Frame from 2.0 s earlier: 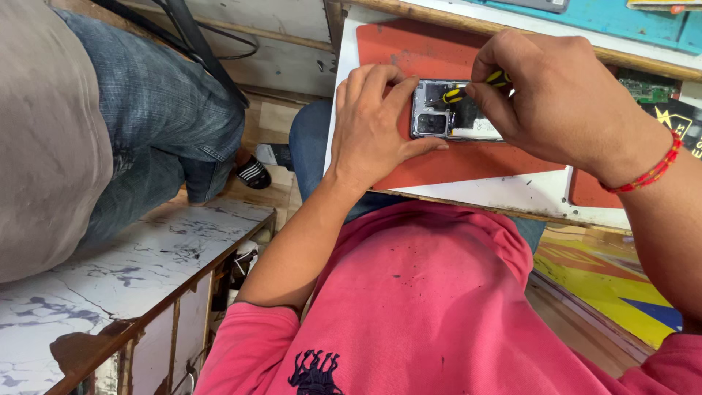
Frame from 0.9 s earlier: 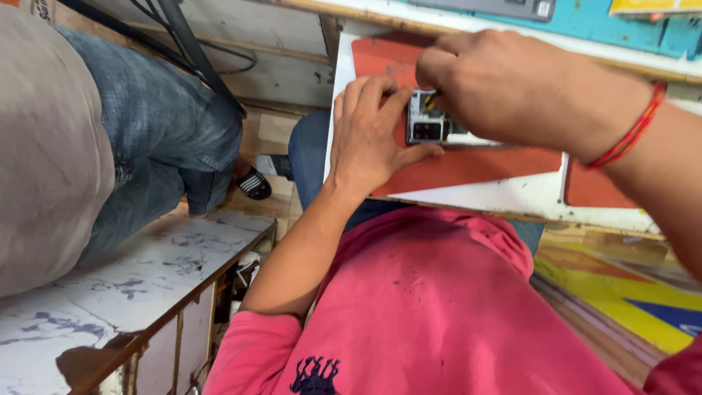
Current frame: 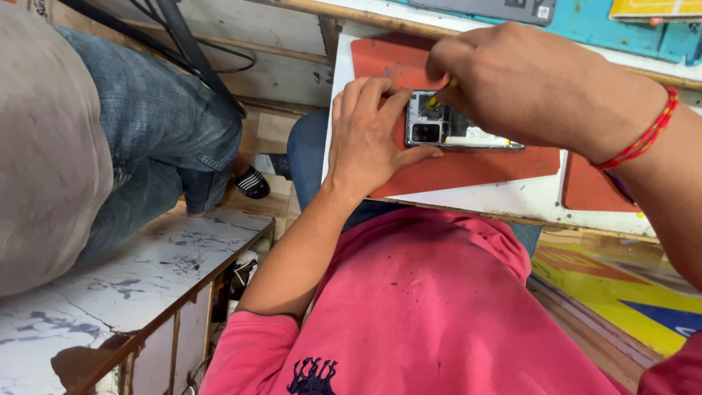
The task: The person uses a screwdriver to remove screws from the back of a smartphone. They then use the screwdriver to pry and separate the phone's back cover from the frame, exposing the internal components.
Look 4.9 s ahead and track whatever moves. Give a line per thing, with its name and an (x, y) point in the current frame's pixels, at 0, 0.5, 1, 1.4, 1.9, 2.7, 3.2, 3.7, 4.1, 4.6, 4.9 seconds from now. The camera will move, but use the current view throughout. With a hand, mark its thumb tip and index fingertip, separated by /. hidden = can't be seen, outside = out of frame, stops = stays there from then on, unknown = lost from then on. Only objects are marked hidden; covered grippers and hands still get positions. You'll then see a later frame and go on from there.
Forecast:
yellow and black screwdriver: (445, 91) (488, 104) (486, 106) (483, 106) (452, 112) (453, 112) (451, 117) (459, 106) (455, 110) (464, 101) (465, 100)
right hand: (440, 102)/(443, 79) (494, 102)/(505, 89) (494, 104)/(501, 93) (484, 101)/(502, 79) (465, 114)/(452, 98) (472, 117)/(478, 98) (470, 115)/(452, 106) (473, 106)/(491, 91) (476, 113)/(480, 101) (473, 106)/(474, 90) (474, 109)/(472, 94)

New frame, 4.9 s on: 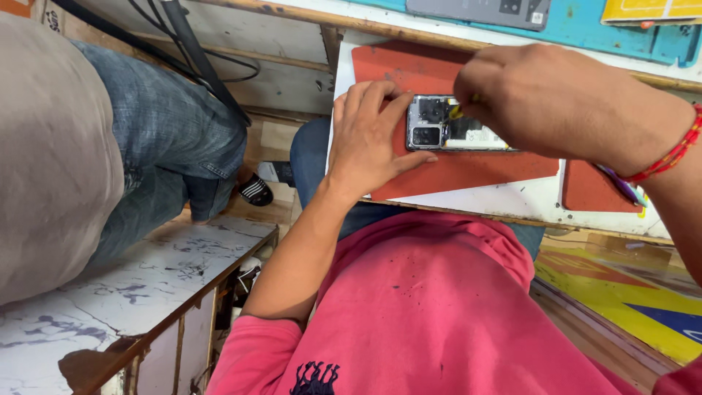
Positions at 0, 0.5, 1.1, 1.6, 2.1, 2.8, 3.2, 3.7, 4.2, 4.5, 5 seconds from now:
yellow and black screwdriver: (465, 106) (474, 82) (464, 91) (474, 87) (473, 90) (434, 98) (435, 101) (441, 90) (445, 88) (445, 90) (471, 86)
left hand: (433, 162)/(411, 99) (429, 163)/(410, 109) (422, 130)/(414, 112) (411, 95)/(405, 88) (412, 47)/(417, 30) (427, 157)/(411, 114) stops
right hand: (474, 115)/(472, 101) (466, 77)/(481, 66) (461, 91)/(475, 77) (469, 85)/(484, 75) (469, 93)/(481, 80) (445, 103)/(460, 88) (447, 100)/(448, 90) (446, 99)/(442, 85) (455, 88)/(452, 72) (451, 93)/(453, 81) (469, 93)/(481, 80)

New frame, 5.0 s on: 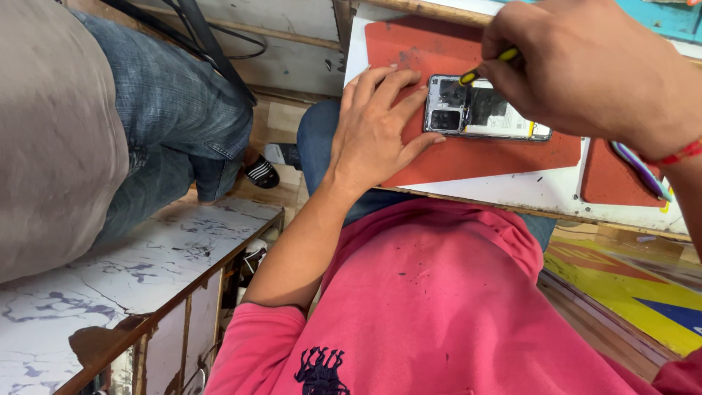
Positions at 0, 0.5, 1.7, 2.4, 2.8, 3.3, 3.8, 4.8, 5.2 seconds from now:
yellow and black screwdriver: (489, 66) (477, 87) (447, 93) hidden hidden (448, 90) (454, 91) (464, 92) (533, 121)
right hand: (486, 73)/(501, 59) (478, 93)/(490, 75) (476, 95)/(478, 88) (465, 97)/(463, 78) (462, 104)/(461, 77) (459, 92)/(462, 71) (476, 93)/(477, 75) (473, 94)/(474, 78) (532, 122)/(549, 112)

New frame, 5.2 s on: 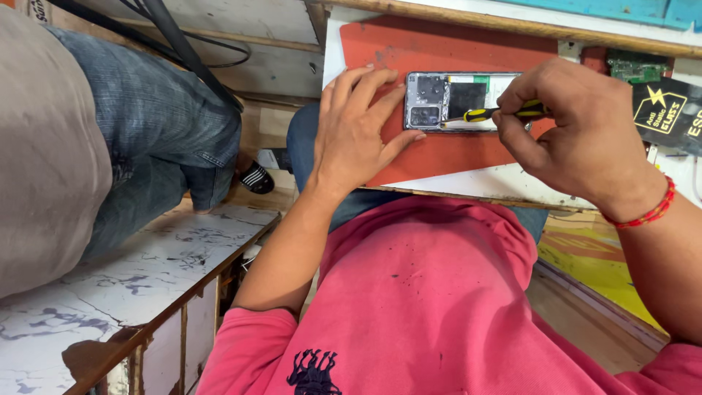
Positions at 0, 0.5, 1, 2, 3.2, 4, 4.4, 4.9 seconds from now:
yellow and black screwdriver: (500, 112) (495, 115) (465, 119) (461, 115) (448, 109) (424, 111) hidden hidden
right hand: (500, 113)/(514, 102) (500, 119)/(508, 108) (478, 131)/(485, 120) (479, 117)/(488, 96) (452, 117)/(466, 105) (453, 117)/(459, 105) (434, 119)/(435, 105) (437, 113)/(431, 91)

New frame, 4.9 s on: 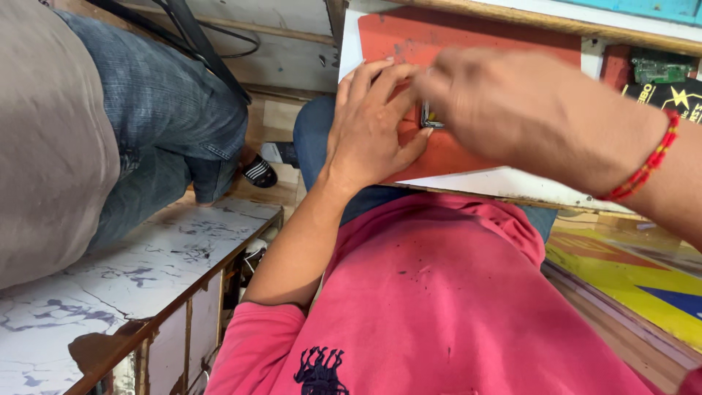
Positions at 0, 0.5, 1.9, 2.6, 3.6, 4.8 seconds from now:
smartphone with exposed back: (431, 116) (431, 116) (431, 116) (491, 92) (494, 119) (561, 95)
yellow and black screwdriver: hidden hidden (565, 160) (573, 192) stops
left hand: (424, 132)/(419, 81) (428, 132)/(425, 82) (427, 134)/(422, 84) (431, 128)/(422, 105) (421, 61)/(464, 30) (416, 16)/outside
right hand: (457, 106)/(451, 83) (456, 104)/(442, 79) (579, 166)/(587, 158) (510, 134)/(509, 62) (515, 142)/(500, 128) (570, 126)/(581, 97)

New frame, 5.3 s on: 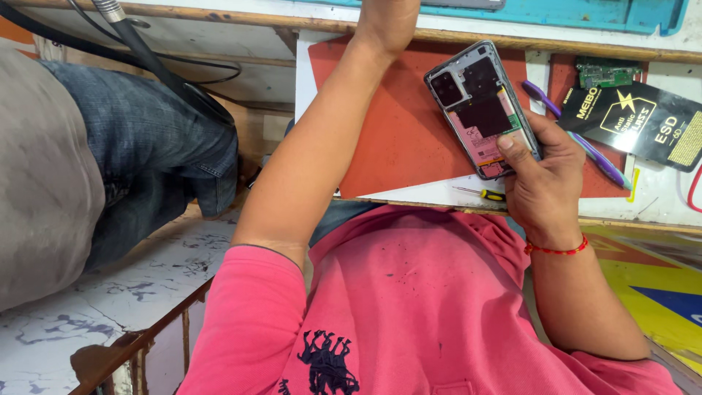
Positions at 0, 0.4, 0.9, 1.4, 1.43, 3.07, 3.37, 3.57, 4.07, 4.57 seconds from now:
smartphone with exposed back: (484, 110) (481, 111) (432, 120) (429, 153) (429, 154) (427, 163) (418, 141) (399, 131) (407, 132) (400, 128)
right hand: (500, 141)/(507, 110) (499, 138)/(504, 107) (456, 140)/(462, 113) (441, 108)/(436, 76) (440, 107)/(436, 81) unknown

